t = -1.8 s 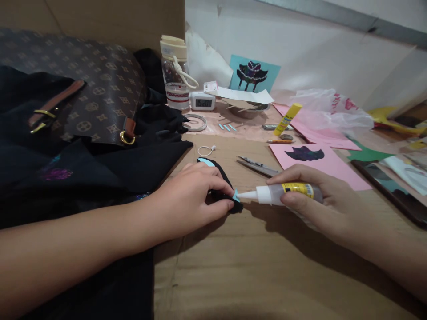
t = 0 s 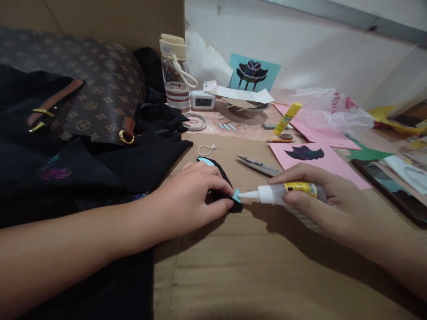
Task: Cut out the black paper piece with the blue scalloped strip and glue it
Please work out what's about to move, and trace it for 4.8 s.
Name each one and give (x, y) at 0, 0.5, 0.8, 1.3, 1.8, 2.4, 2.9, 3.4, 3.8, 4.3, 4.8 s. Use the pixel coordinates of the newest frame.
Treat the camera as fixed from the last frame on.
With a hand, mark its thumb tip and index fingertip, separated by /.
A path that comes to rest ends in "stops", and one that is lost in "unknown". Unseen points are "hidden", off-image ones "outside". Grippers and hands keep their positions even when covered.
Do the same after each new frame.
clear glue bottle with yellow label: (288, 193) (287, 194) (287, 193) (288, 193) (288, 194) (288, 195) (292, 200) (292, 202) (292, 203) (292, 209) (307, 211)

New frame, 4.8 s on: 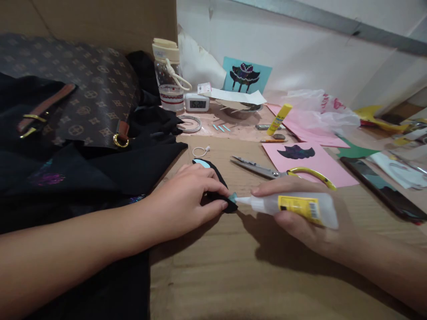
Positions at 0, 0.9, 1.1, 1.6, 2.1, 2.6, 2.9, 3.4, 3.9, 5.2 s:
clear glue bottle with yellow label: (294, 207) (285, 195) (284, 196) (281, 196) (284, 203) (283, 204) (283, 203) (279, 206) (283, 204) (292, 205)
right hand: (261, 216)/(250, 197) (262, 198)/(252, 193) (260, 200)/(250, 193) (261, 201)/(251, 193) (256, 212)/(251, 196) (254, 216)/(250, 197) (255, 216)/(247, 196) (252, 221)/(246, 198) (256, 216)/(248, 195) (259, 214)/(253, 198)

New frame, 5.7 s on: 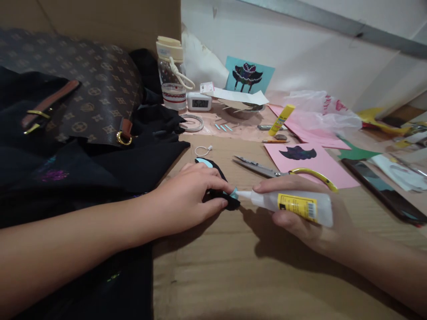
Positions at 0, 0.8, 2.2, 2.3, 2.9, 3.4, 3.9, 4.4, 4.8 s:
clear glue bottle with yellow label: (292, 205) (289, 207) (286, 135) (276, 126) (259, 123) stops
small white cap with string loop: (203, 150) (203, 150) (203, 150) (203, 150) (203, 150) (202, 149) (249, 118) (294, 87) (279, 93)
blue scalloped paper strip: (206, 164) (206, 164) (222, 189) stops
left hand: (226, 201)/(234, 197) (225, 202)/(234, 198) (212, 245)/(222, 220) (211, 255)/(226, 222) (213, 293)/(236, 236) (216, 300)/(230, 221) (212, 239)/(230, 221) (202, 241)/(226, 224) (195, 234)/(226, 222)
right hand: (259, 214)/(255, 197) (259, 213)/(254, 196) (277, 137)/(280, 130) (268, 128)/(272, 122) (267, 98)/(275, 86) (210, 154)/(209, 156) (298, 95)/(290, 100) (280, 92)/(282, 90) (266, 101)/(269, 97)

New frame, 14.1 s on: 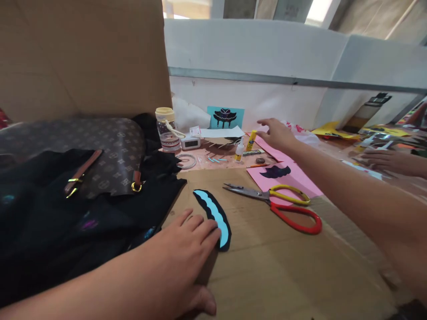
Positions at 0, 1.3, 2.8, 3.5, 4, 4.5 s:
left hand: (216, 316)/(220, 238) (209, 218)/(218, 213) (209, 210)/(212, 202) (210, 219)/(218, 211) (202, 206)/(207, 203) (203, 198)/(204, 186)
right hand: (256, 131)/(257, 123) (243, 278)/(237, 266) (244, 277)/(244, 270) (245, 275)/(244, 270) stops

